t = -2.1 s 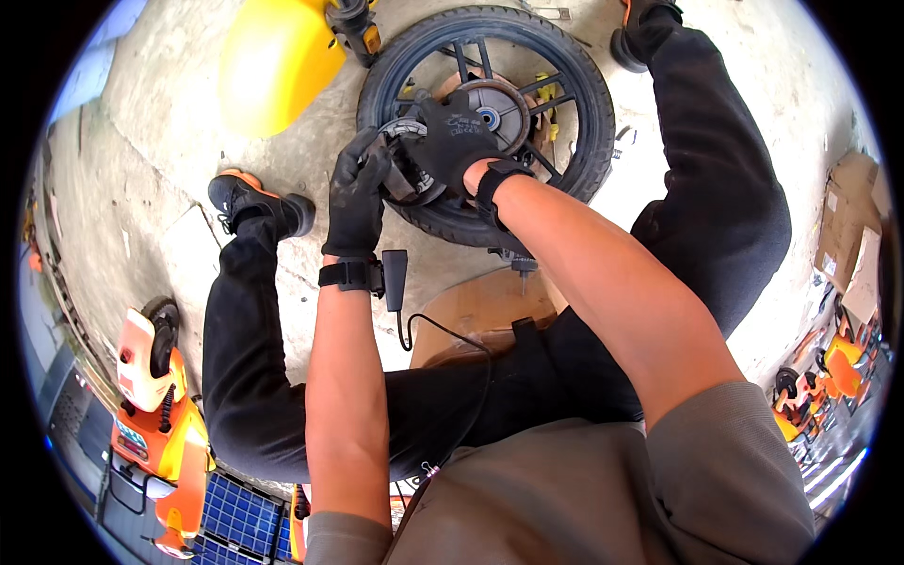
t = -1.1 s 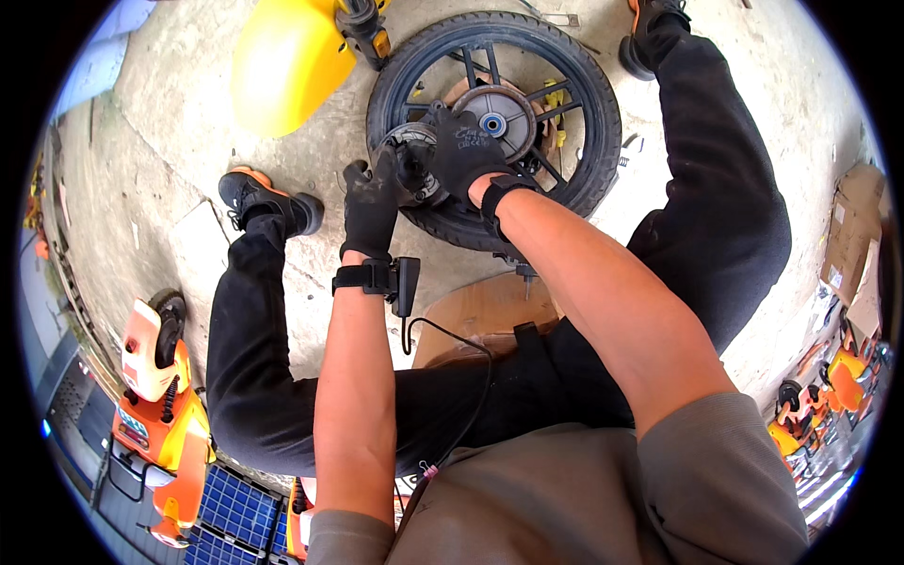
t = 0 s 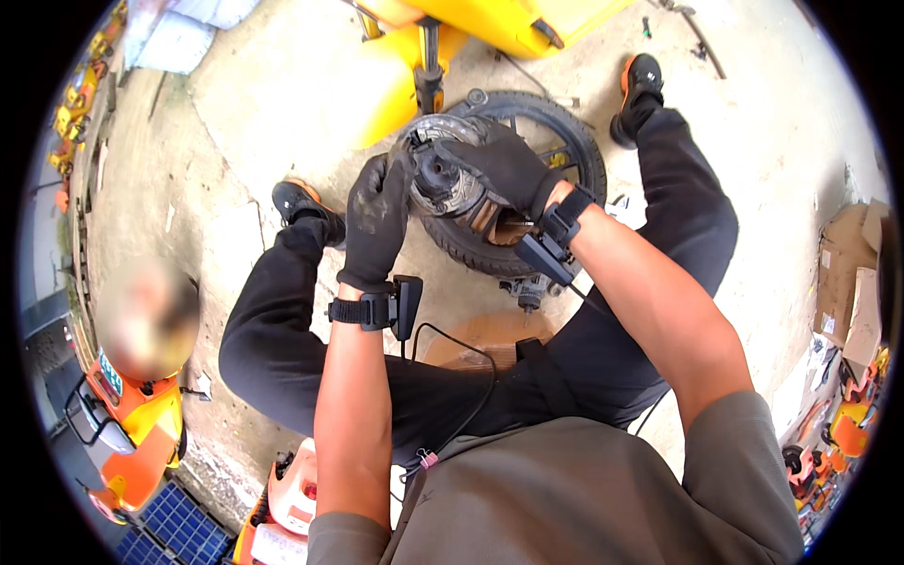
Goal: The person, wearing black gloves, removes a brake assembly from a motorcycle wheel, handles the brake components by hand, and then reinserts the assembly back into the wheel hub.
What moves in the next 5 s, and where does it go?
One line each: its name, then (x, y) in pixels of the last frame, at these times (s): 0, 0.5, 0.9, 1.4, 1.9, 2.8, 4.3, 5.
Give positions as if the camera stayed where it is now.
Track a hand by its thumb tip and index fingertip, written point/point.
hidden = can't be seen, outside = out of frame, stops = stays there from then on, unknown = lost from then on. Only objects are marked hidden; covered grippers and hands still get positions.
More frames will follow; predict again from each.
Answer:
round drum brake assembly: (444, 167) (442, 177) (423, 179) (419, 189) (423, 189) (431, 204) (443, 210) (443, 212)
left hand: (406, 168)/(410, 163) (413, 157)/(388, 168) (402, 170)/(395, 171) (399, 188)/(390, 180) (400, 243)/(382, 163) (388, 217)/(390, 175) (390, 220)/(388, 178) (399, 220)/(395, 178)
right hand: (450, 151)/(446, 143) (439, 148)/(431, 127) (429, 156)/(420, 128) (434, 173)/(413, 147) (440, 170)/(425, 146) (454, 184)/(444, 170) (497, 234)/(442, 168) (484, 223)/(439, 177)

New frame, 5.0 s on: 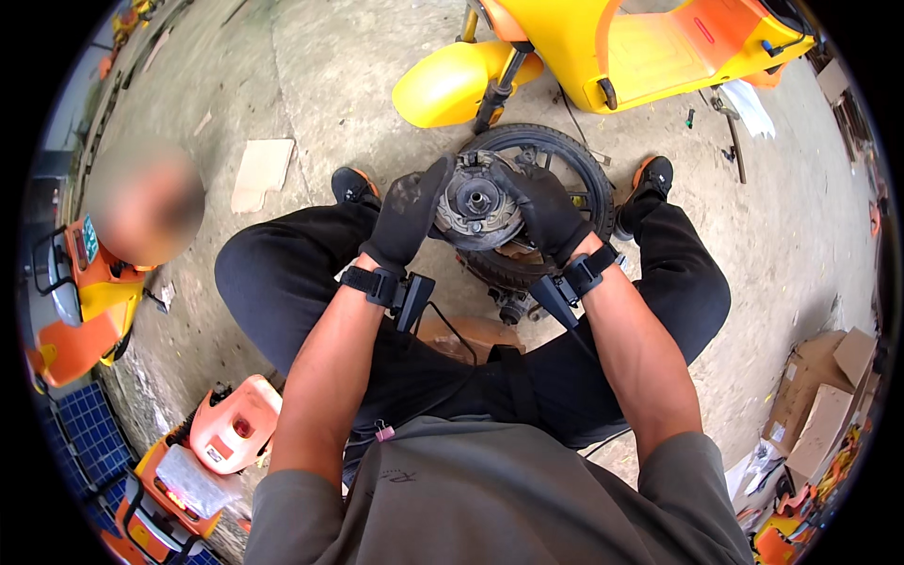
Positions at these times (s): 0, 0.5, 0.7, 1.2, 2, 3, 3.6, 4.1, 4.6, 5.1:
left hand: (439, 194)/(453, 156) (458, 208)/(455, 198) (464, 211)/(459, 199) (462, 223)/(474, 208) (468, 228)/(458, 219) (475, 231)/(477, 250) (474, 244)/(483, 249) (463, 255)/(482, 247) (479, 236)/(477, 248) (459, 235)/(487, 216)
right hand: (505, 227)/(486, 172) (499, 180)/(495, 180) (490, 183)/(488, 184) (489, 181)/(494, 182) (480, 215)/(499, 190) (483, 211)/(508, 183) (479, 216)/(505, 183) (479, 215)/(507, 185) (484, 211)/(501, 193) (495, 205)/(501, 190)

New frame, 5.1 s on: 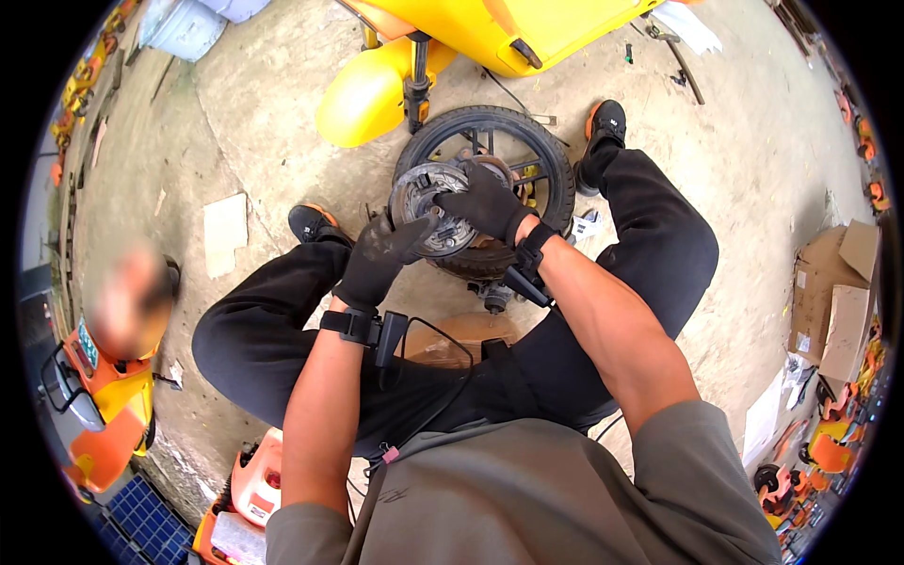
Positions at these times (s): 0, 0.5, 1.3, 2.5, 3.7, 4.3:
round drum brake assembly: (434, 209) (441, 203) (420, 190) (414, 176) (396, 183) (411, 187)
left hand: (413, 244)/(433, 218) (415, 236)/(420, 191) (395, 223)/(390, 176) (396, 211)/(385, 156) (383, 223)/(376, 168) (391, 212)/(371, 163)
right hand: (442, 203)/(446, 184) (446, 190)/(446, 186) (444, 161)/(448, 149) (427, 168)/(442, 104) (437, 153)/(454, 132) (458, 171)/(431, 142)

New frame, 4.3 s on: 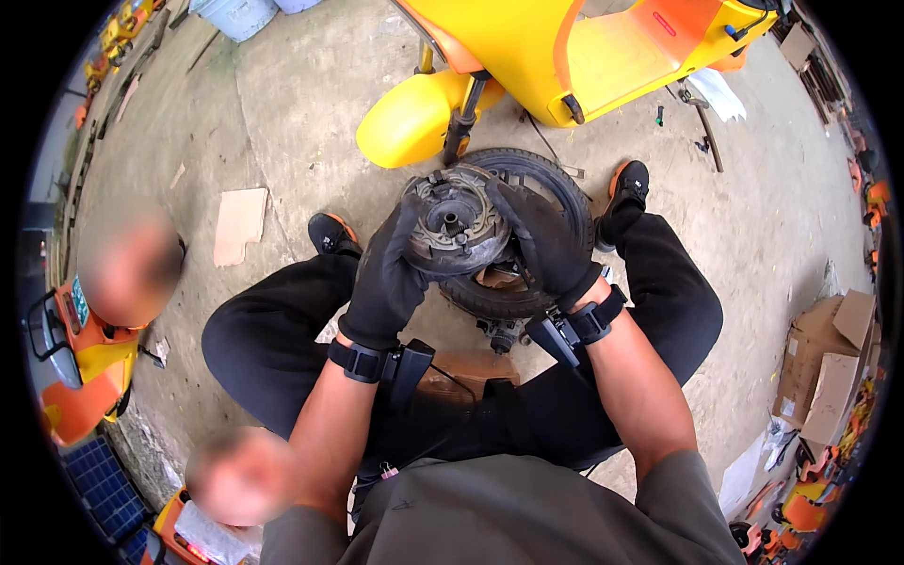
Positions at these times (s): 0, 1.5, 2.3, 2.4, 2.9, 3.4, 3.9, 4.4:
round drum brake assembly: (453, 223) (453, 211) (463, 212) (462, 212) (469, 216) (476, 207) (474, 206) (464, 183)
left hand: (428, 243)/(416, 191) (418, 251)/(434, 208) (431, 239)/(428, 200) (427, 239)/(425, 201) (415, 224)/(423, 191) (422, 227)/(416, 176) (434, 231)/(436, 183) (410, 210)/(448, 197)
right hand: (502, 216)/(482, 184) (508, 215)/(494, 177) (509, 202)/(503, 182) (508, 205)/(498, 185) (514, 210)/(507, 175) (516, 217)/(508, 167) (507, 236)/(511, 168) (497, 212)/(493, 179)

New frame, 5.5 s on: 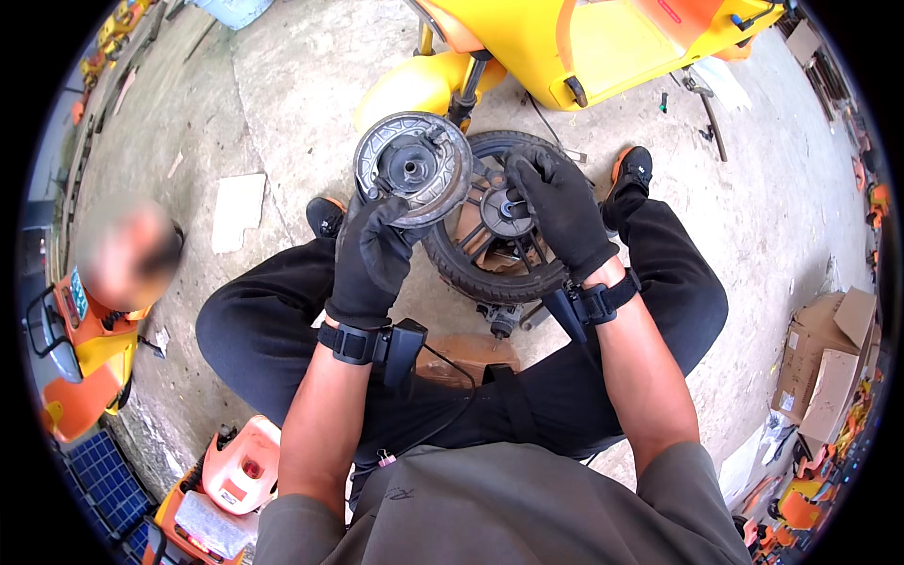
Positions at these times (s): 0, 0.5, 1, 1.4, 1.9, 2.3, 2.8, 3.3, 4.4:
round drum brake assembly: (412, 168) (425, 169) (428, 173) (426, 181) (394, 186) (401, 184) (408, 189) (410, 194) (421, 199)
left hand: (391, 199)/(406, 175) (394, 202)/(403, 166) (374, 173)/(423, 169) (356, 170)/(419, 153) (337, 169)/(391, 142) (328, 172)/(382, 141) (337, 171)/(391, 146) (333, 173)/(391, 150) (351, 167)/(421, 155)
right hand: (516, 164)/(505, 161) (496, 189)/(488, 205) (491, 186)/(486, 194) (479, 205)/(478, 202) (459, 249)/(454, 209) (458, 263)/(456, 155) (462, 277)/(475, 145) (459, 260)/(480, 148) (482, 236)/(474, 164)

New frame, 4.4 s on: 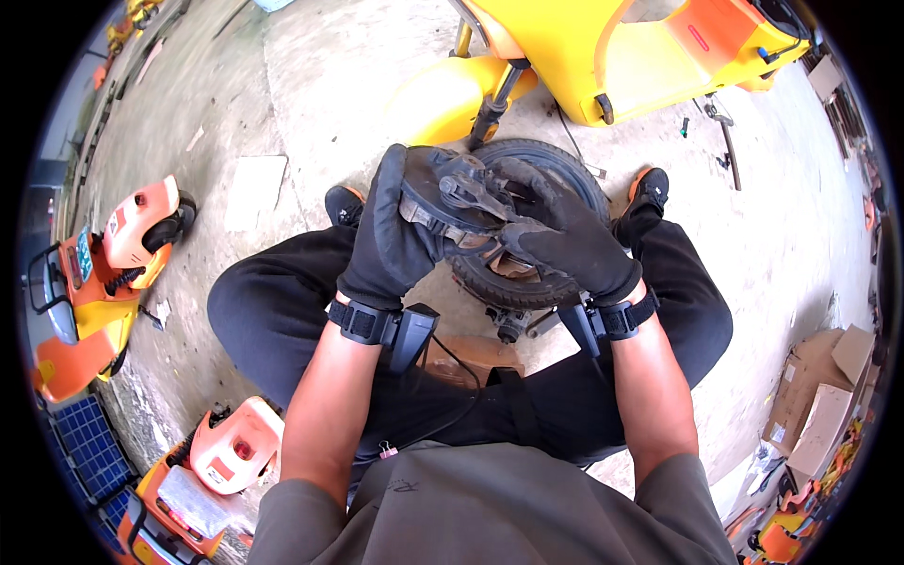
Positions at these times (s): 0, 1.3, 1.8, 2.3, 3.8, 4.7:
round drum brake assembly: (452, 195) (435, 201) (432, 218) (448, 201) (513, 156) (515, 163)
left hand: (386, 156)/(456, 152) (332, 170)/(415, 149) (315, 193)/(415, 149) (347, 157)/(437, 145) (422, 170)/(443, 127) (447, 197)/(450, 137)
right hand: (509, 236)/(505, 167) (489, 259)/(517, 168) (494, 272)/(520, 178) (503, 253)/(514, 183) (562, 194)/(537, 164) (523, 227)/(506, 197)

